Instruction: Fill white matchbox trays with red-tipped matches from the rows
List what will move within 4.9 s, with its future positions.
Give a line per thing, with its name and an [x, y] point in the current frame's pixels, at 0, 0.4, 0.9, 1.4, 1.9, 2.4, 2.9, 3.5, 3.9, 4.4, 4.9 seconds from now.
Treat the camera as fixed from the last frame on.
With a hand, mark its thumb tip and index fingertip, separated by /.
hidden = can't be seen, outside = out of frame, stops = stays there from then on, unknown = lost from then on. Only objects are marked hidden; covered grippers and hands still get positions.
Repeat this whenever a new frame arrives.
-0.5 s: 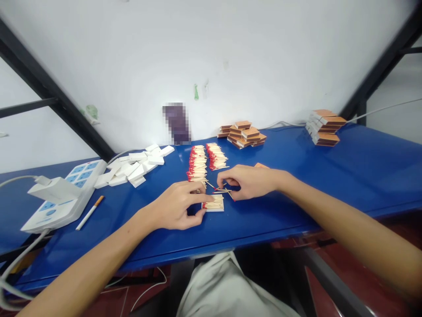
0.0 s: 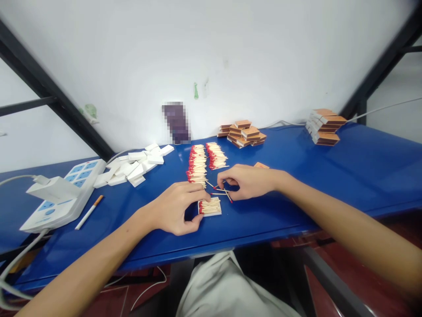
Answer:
left hand: [200, 215]/[210, 205] [203, 218]/[218, 200] [203, 220]/[219, 202] [205, 216]/[219, 197] [207, 204]/[213, 198] [208, 203]/[214, 194] [207, 203]/[213, 195] [208, 204]/[213, 197] [208, 204]/[213, 198] [207, 205]/[214, 198] [206, 209]/[217, 203]
right hand: [231, 197]/[226, 191] [230, 198]/[227, 192] [228, 194]/[230, 194] [227, 191]/[228, 193] [227, 189]/[217, 184] [226, 190]/[214, 189] [222, 184]/[215, 186] [221, 182]/[219, 185] [220, 180]/[222, 181] [219, 182]/[220, 184] [224, 187]/[220, 189]

